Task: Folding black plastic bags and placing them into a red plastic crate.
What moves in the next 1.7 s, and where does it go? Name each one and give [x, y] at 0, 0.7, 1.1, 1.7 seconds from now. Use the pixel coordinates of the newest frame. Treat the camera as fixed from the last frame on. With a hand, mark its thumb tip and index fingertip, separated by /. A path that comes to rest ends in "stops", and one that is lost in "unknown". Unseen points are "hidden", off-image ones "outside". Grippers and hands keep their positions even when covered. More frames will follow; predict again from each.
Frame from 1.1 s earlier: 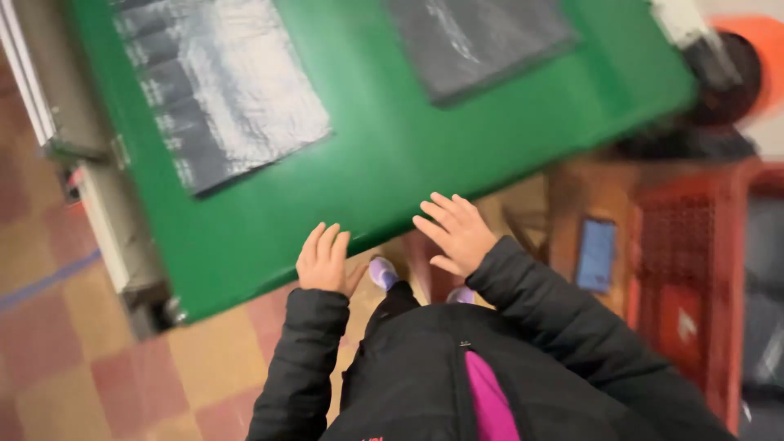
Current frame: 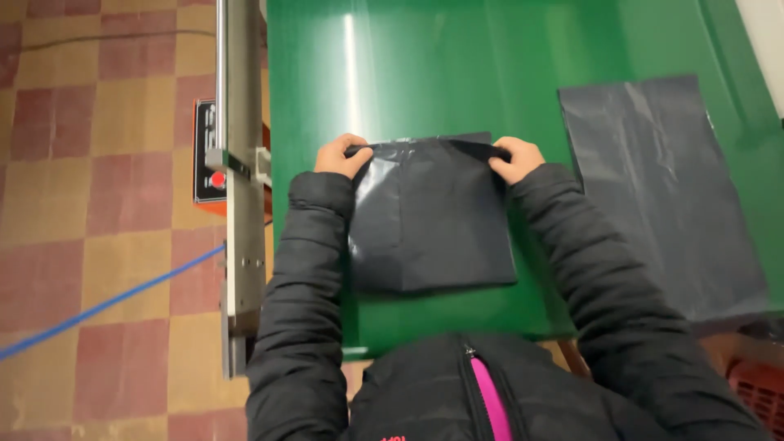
black plastic bag: [431, 214] [442, 213] [421, 238] [460, 270]
left hand: [368, 151]/[364, 145] [389, 172]/[380, 156] [309, 219]/[365, 207] [398, 267]/[379, 239]
right hand: [489, 161]/[492, 152] [464, 164]/[466, 147] [477, 248]/[471, 242] [401, 278]/[403, 242]

